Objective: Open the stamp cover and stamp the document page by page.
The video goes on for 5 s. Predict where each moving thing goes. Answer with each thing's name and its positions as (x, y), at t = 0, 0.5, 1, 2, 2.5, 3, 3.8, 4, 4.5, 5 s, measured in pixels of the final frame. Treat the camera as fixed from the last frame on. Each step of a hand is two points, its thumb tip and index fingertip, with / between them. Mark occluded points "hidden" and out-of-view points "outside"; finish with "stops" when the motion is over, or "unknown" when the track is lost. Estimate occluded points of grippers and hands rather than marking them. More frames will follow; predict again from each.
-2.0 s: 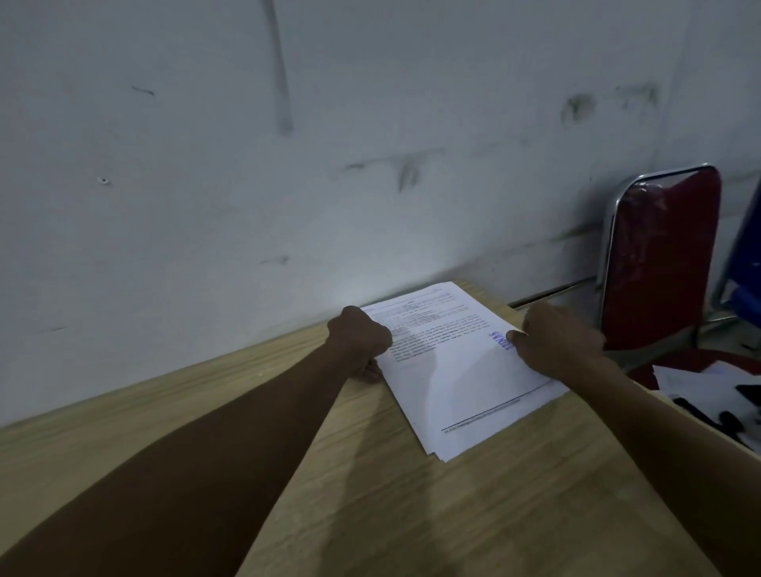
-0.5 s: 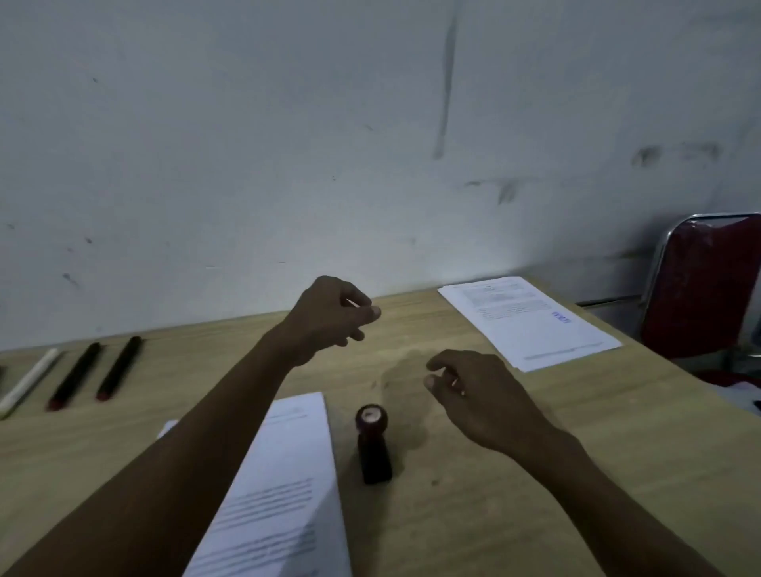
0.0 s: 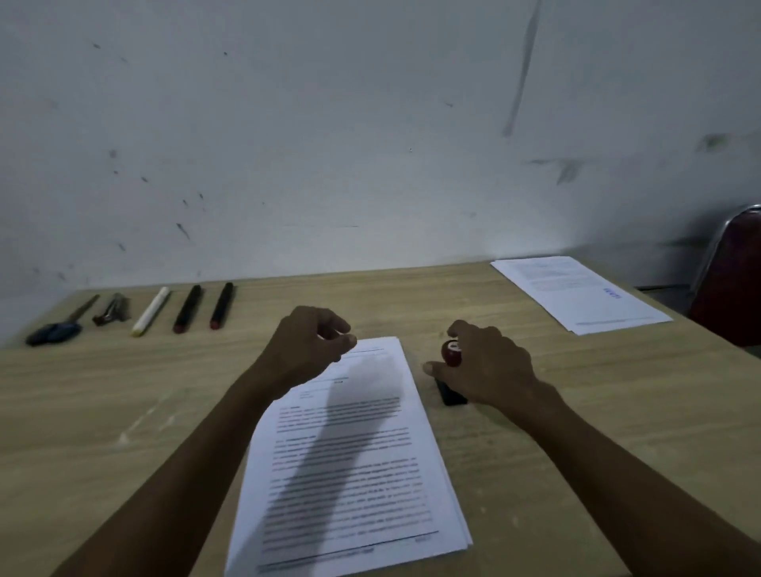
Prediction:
red-handled rubber stamp: (452, 366) (448, 357) (405, 384) (398, 396) (399, 396) (437, 376) (451, 367) stops
left hand: (354, 338)/(349, 334) (330, 378)/(327, 367) (366, 412)/(358, 395) (360, 413)/(355, 389) (364, 413)/(356, 390) (365, 415)/(357, 395) (329, 381)/(322, 365) (324, 383)/(315, 367) (305, 394)/(295, 377) (311, 425)/(291, 390)
right hand: (420, 362)/(450, 337) (430, 339)/(449, 334) (392, 366)/(406, 363) (389, 386)/(404, 375) (391, 385)/(405, 377) (420, 362)/(437, 362) (436, 361)/(447, 352) (431, 361)/(439, 346) (431, 385)/(460, 374) (396, 440)/(417, 418)

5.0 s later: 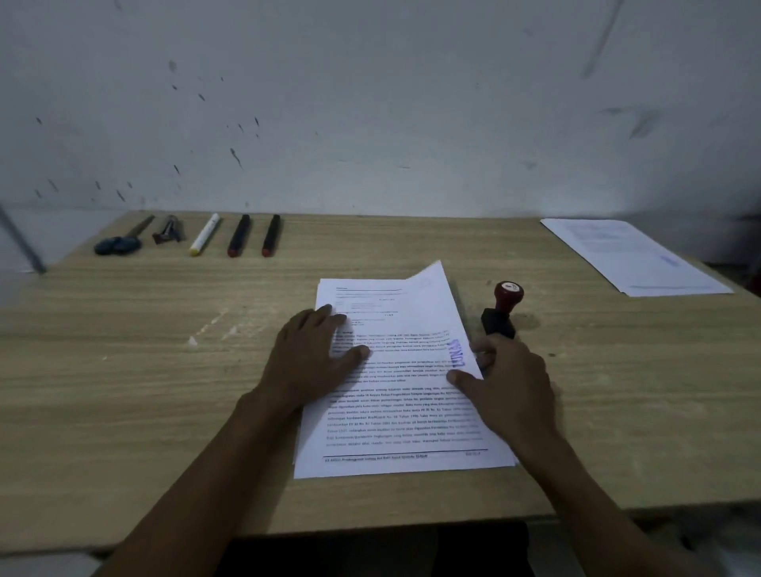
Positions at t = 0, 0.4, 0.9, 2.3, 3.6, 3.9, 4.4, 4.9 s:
printed sheet with dense text: (395, 369) (396, 358) (398, 342) (640, 285) (627, 264) (631, 254) stops
left hand: (366, 347)/(343, 317) (368, 346)/(341, 319) (336, 314)/(298, 283) (572, 234)/(567, 236) (580, 236)/(571, 230) (590, 220)/(577, 219) (534, 210)/(520, 209) (422, 277)/(416, 275)
right hand: (447, 368)/(469, 351) (457, 354)/(466, 353) (479, 338)/(476, 332) (714, 278)/(712, 283) (679, 252)/(689, 254) (671, 247)/(683, 246) (582, 263)/(584, 271) (478, 296)/(509, 282)

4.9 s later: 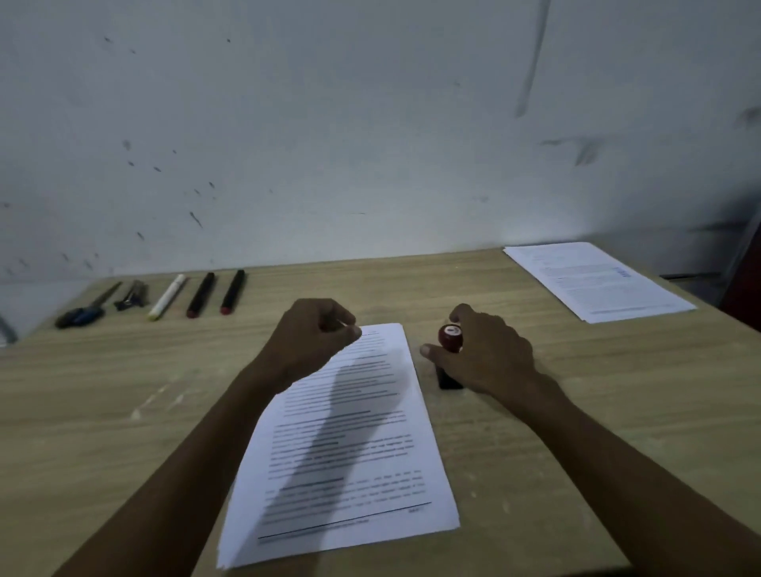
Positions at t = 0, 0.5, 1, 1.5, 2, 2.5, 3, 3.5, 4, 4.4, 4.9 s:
red-handled rubber stamp: (451, 352) (434, 343) (406, 385) (406, 386) (408, 388) (409, 386) (473, 347) (453, 352) stops
printed sheet with several paragraphs: (345, 431) (345, 431) (345, 431) (345, 431) (345, 431) (345, 431) (345, 431) (345, 431) (345, 431) (345, 431) (355, 416)
left hand: (358, 330)/(353, 328) (347, 387)/(340, 370) (361, 412)/(360, 386) (359, 409)/(357, 384) (359, 410)/(358, 386) (364, 412)/(358, 387) (372, 409)/(361, 390) (353, 390)/(347, 368) (333, 394)/(325, 370) (312, 411)/(301, 381) (309, 411)/(299, 380)
right hand: (418, 344)/(452, 325) (418, 331)/(432, 330) (392, 372)/(404, 369) (391, 378)/(402, 371) (392, 382)/(400, 371) (394, 381)/(401, 371) (455, 335)/(464, 330) (433, 344)/(447, 338) (435, 364)/(476, 329) (385, 418)/(428, 440) (413, 440)/(434, 385)

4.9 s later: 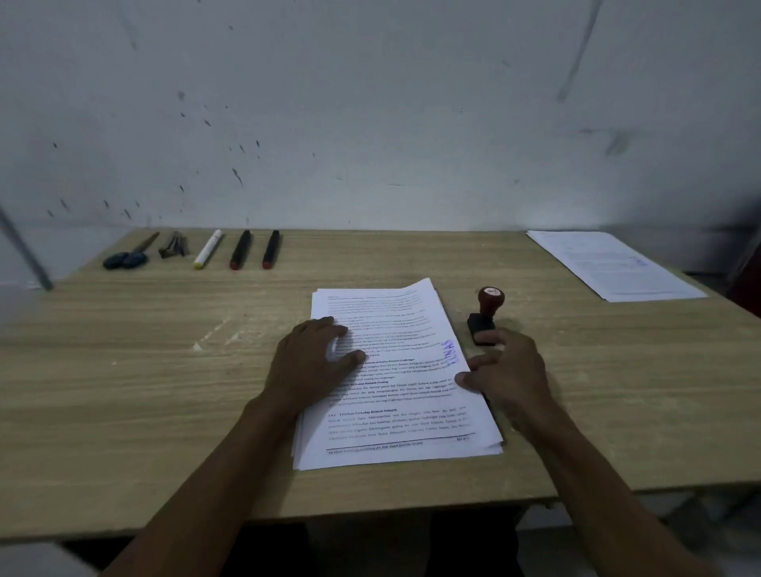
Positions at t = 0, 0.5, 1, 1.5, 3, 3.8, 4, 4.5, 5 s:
red-handled rubber stamp: (486, 313) (486, 313) (486, 313) (486, 313) (486, 313) (486, 313) (486, 313) (486, 313) (465, 326)
printed sheet with several paragraphs: (390, 369) (387, 327) (451, 270) (572, 259) (606, 272) (611, 263) stops
left hand: (364, 351)/(345, 329) (338, 313)/(308, 296) (387, 229)/(371, 255) (516, 214)/(500, 230) (560, 251)/(542, 237) (563, 231)/(552, 225) (517, 231)/(509, 228) (413, 289)/(409, 286) (419, 363)/(408, 326)
right hand: (456, 383)/(474, 339) (456, 341)/(453, 331) (534, 280)/(534, 284) (641, 263)/(649, 276) (663, 265)/(677, 258) (580, 264)/(586, 261) (550, 257)/(552, 281) (460, 303)/(487, 296) (448, 317)/(466, 315)

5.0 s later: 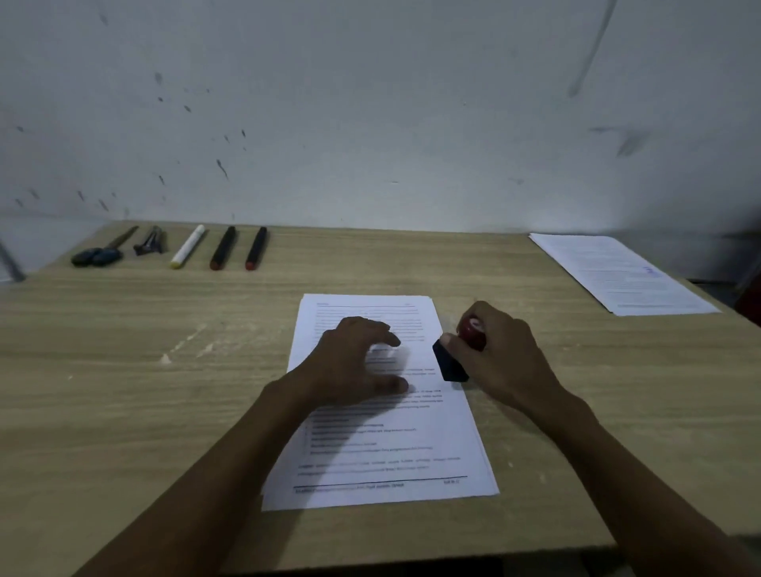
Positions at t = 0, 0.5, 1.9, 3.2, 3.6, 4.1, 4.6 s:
red-handled rubber stamp: (461, 346) (449, 359) (492, 328) (485, 325) stops
printed sheet with a list: (375, 393) (375, 393) (375, 393) (375, 393) (375, 393) (370, 366) (374, 280)
left hand: (409, 385)/(399, 342) (405, 391)/(399, 351) (414, 377)/(402, 339) (368, 356)/(351, 326) (345, 367)/(298, 351) (303, 316)/(299, 320) (287, 247)/(283, 247)
right hand: (443, 335)/(462, 334) (434, 347)/(449, 343) (474, 317)/(493, 321) (455, 371)/(478, 369) (422, 405)/(455, 382) (425, 390)/(477, 357) (476, 351)/(470, 353)

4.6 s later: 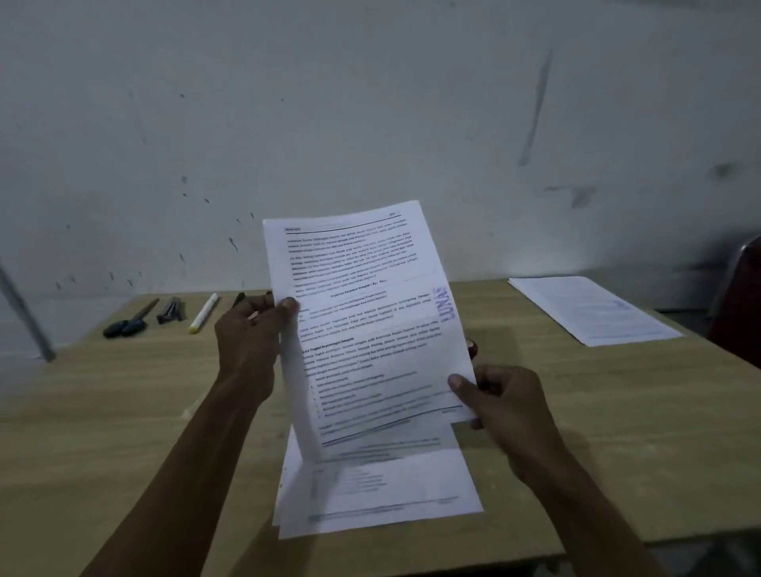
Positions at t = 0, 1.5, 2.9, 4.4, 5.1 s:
red-handled rubber stamp: (472, 350) (472, 350) (472, 350) (431, 392) (425, 391)
printed sheet with a list: (366, 326) (591, 310) stops
left hand: (293, 303)/(290, 303) (539, 286)/(534, 286) (513, 272)/(505, 267) (393, 412)/(386, 400) (391, 412)/(382, 397)
right hand: (452, 378)/(447, 380) (656, 313)/(662, 316) (524, 332)/(532, 325) (418, 383)/(432, 375) (416, 386)/(427, 371)

